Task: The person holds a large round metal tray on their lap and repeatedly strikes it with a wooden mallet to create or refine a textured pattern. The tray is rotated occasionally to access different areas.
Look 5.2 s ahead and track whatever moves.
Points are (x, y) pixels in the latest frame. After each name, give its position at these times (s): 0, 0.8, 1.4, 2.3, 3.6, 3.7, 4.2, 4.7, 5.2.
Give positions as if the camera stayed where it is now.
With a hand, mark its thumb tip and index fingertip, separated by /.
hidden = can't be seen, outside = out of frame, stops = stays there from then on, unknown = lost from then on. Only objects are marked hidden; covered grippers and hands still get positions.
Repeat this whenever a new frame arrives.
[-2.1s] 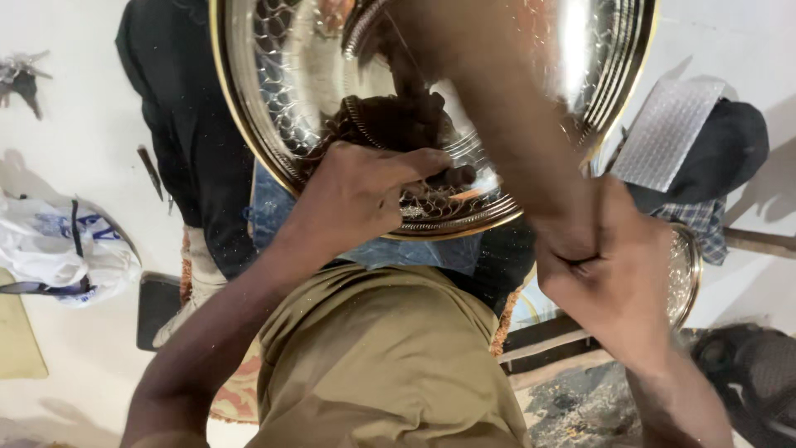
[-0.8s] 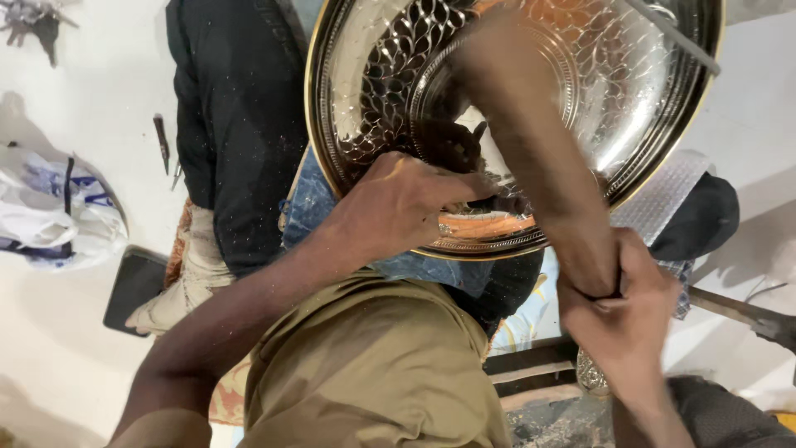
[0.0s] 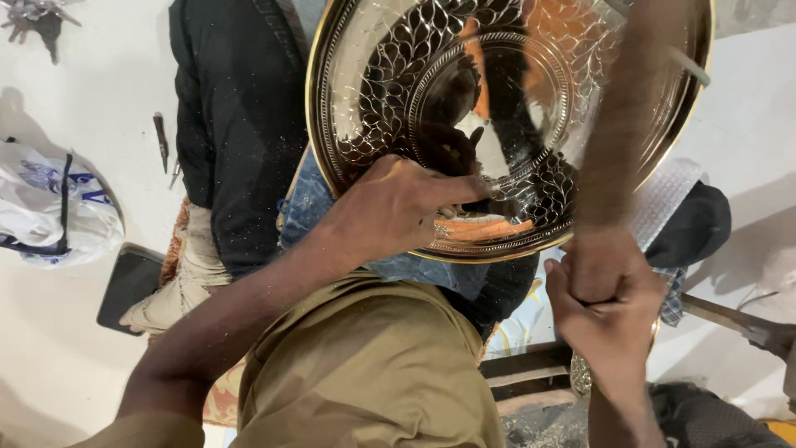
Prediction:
wooden mallet stick: (624, 137) (675, 144) (607, 145) (712, 178) (678, 134) (573, 161) (721, 162) (541, 165) (556, 180)
small metal chisel: (486, 192) (493, 196) (490, 179) (495, 198) (499, 197) (498, 197) (500, 200) (498, 194) (478, 201)
left hand: (435, 218)/(488, 185) (433, 217)/(486, 194) (430, 192)/(485, 168) (443, 209)/(493, 190) (451, 204)/(498, 194) (442, 205)/(490, 195) (444, 205)/(490, 200) (441, 211)/(495, 193) (422, 216)/(450, 203)
right hand: (557, 276)/(573, 258) (557, 274)/(577, 271) (524, 270)/(546, 257) (566, 251)/(582, 248) (561, 264)/(582, 248) (553, 277)/(574, 253) (566, 262)/(585, 253) (551, 272)/(577, 255) (545, 279)/(564, 257)

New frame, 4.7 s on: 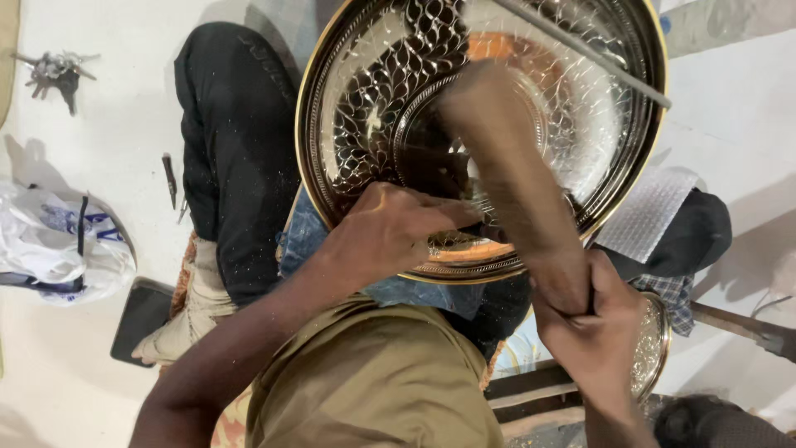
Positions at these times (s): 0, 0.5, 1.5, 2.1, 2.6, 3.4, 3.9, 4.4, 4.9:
wooden mallet stick: (522, 187) (538, 201) (543, 187) (493, 172) (461, 159) (501, 155) (451, 148) (435, 178) (454, 182)
small metal chisel: (480, 218) (466, 224) (452, 217) (447, 208) (448, 212) (450, 217) hidden hidden hidden
left hand: (427, 236)/(476, 218) (413, 241)/(439, 227) (408, 213)/(458, 203) (403, 207)/(453, 198) (398, 214)/(444, 205) (404, 215)/(449, 203) (387, 215)/(427, 206) (397, 212)/(416, 214) (395, 214)/(432, 208)
right hand: (540, 290)/(562, 272) (534, 297)/(550, 275) (522, 304)/(553, 284) (514, 308)/(536, 288) (531, 313)/(550, 285) (541, 314)/(563, 281) (532, 312)/(549, 280) (531, 313)/(551, 284) (536, 314)/(556, 283)

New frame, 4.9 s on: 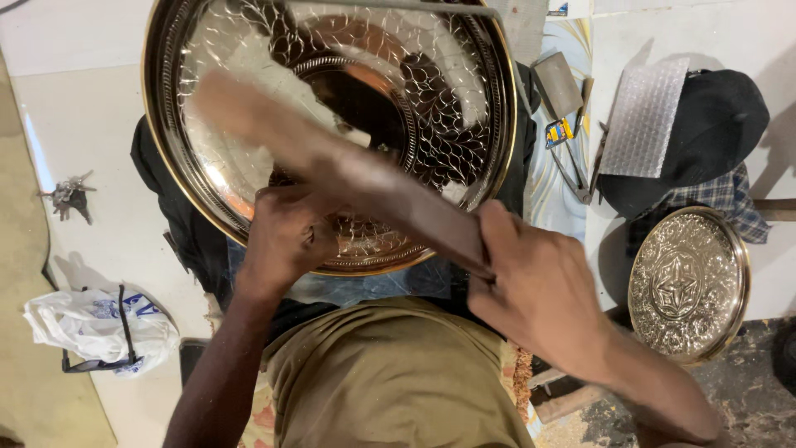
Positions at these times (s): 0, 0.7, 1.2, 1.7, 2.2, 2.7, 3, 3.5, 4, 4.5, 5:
wooden mallet stick: (346, 172) (393, 164) (369, 121) (320, 159) (339, 161) (352, 162) (419, 152) (405, 172) (469, 159) (485, 178) (511, 176)
left hand: (317, 221)/(346, 203) (308, 206)/(352, 180) (307, 212)/(348, 183) (312, 213)/(339, 190) (302, 212)/(341, 198) (304, 211)/(344, 193) (304, 210)/(352, 187) (313, 208)/(371, 190) (310, 207)/(366, 192) (308, 205)/(364, 194) (311, 196)/(363, 195)
right hand: (479, 275)/(490, 237) (438, 281)/(452, 253) (461, 266)/(477, 226) (459, 265)/(466, 231) (459, 269)/(462, 219) (457, 278)/(467, 231) (451, 275)/(469, 240) (453, 278)/(475, 252) (439, 265)/(466, 252) (436, 282)/(463, 247) (428, 281)/(453, 266)

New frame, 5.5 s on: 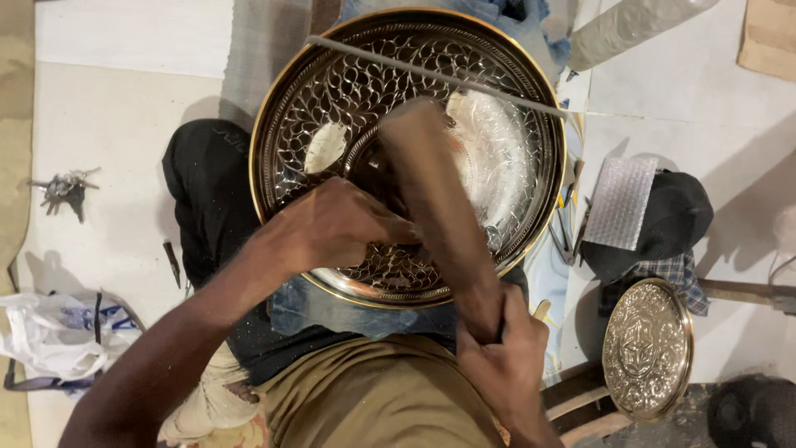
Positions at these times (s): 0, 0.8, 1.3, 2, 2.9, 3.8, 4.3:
wooden mallet stick: (445, 218) (487, 216) (434, 186) (406, 235) (396, 230) (399, 190) (398, 214)
small metal chisel: (414, 241) (396, 215) (403, 239) hidden hidden (395, 242) hidden
left hand: (367, 230)/(425, 234) (396, 236)/(408, 214) (389, 247)/(407, 216) (375, 258)/(388, 236) (382, 257)/(381, 261) (385, 263)/(397, 226) (386, 265)/(400, 235)
right hand: (463, 320)/(490, 305) (456, 315)/(479, 302) (498, 287)/(511, 252) (538, 275)/(537, 237) (531, 278)/(536, 251) (521, 284)/(530, 251) (524, 293)/(531, 265)

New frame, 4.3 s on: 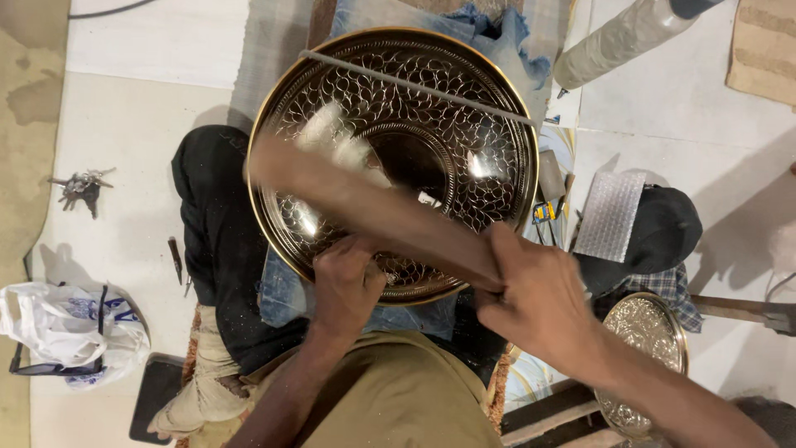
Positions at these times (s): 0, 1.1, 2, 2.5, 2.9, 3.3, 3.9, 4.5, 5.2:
wooden mallet stick: (379, 212) (422, 237) (565, 277) (569, 275) (597, 300) (640, 306) (545, 208) (547, 198) (548, 198)
small metal chisel: hidden (377, 250) (337, 230) (337, 309) hidden hidden hidden hidden (373, 325)
left hand: (369, 261)/(382, 233) (372, 263)/(380, 240) (358, 253)/(355, 228) (358, 298)/(362, 290) (384, 356)/(406, 312) (415, 389)/(436, 343) (451, 399)/(446, 318) (431, 343)/(423, 274) (407, 318)/(392, 333)
right hand: (495, 290)/(501, 263) (494, 326)/(498, 289) (439, 307)/(456, 302) (443, 305)/(456, 299) (448, 309)/(469, 304) (482, 290)/(504, 290) (496, 255)/(499, 253) (497, 251)/(494, 246) (497, 248)/(493, 248)

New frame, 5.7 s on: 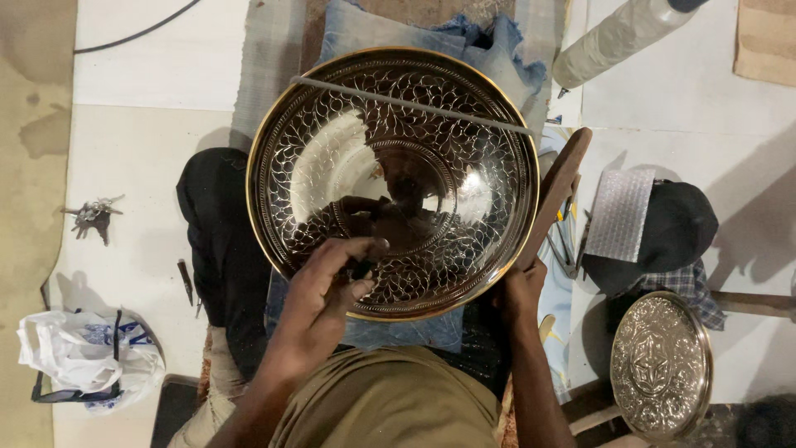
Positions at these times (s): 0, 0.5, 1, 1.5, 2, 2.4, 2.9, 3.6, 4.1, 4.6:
wooden mallet stick: (553, 202) (566, 226) (473, 251) (439, 248) (405, 262) (433, 232) (409, 259) (473, 228) (446, 219) (446, 211)
small metal chisel: (367, 261) (387, 253) (396, 275) (394, 276) (390, 275) (387, 274) (384, 279) (397, 272) (404, 276) (404, 276)
left hand: (366, 283)/(376, 252) (380, 282)/(399, 250) (362, 293)/(391, 264) (361, 299)/(395, 266) (362, 305)/(393, 268) (356, 292)/(384, 262) (361, 293)/(388, 266) (369, 282)/(399, 262) (372, 294)/(404, 264) (371, 302)/(401, 264)
right hand: (505, 255)/(500, 258) (488, 276)/(508, 270) (477, 318)/(501, 304) (489, 333)/(497, 300) (487, 328)/(493, 291) (457, 325)/(473, 297) (485, 332)/(483, 291) (465, 322)/(487, 307) (481, 314)/(492, 283) (494, 312)/(505, 279)

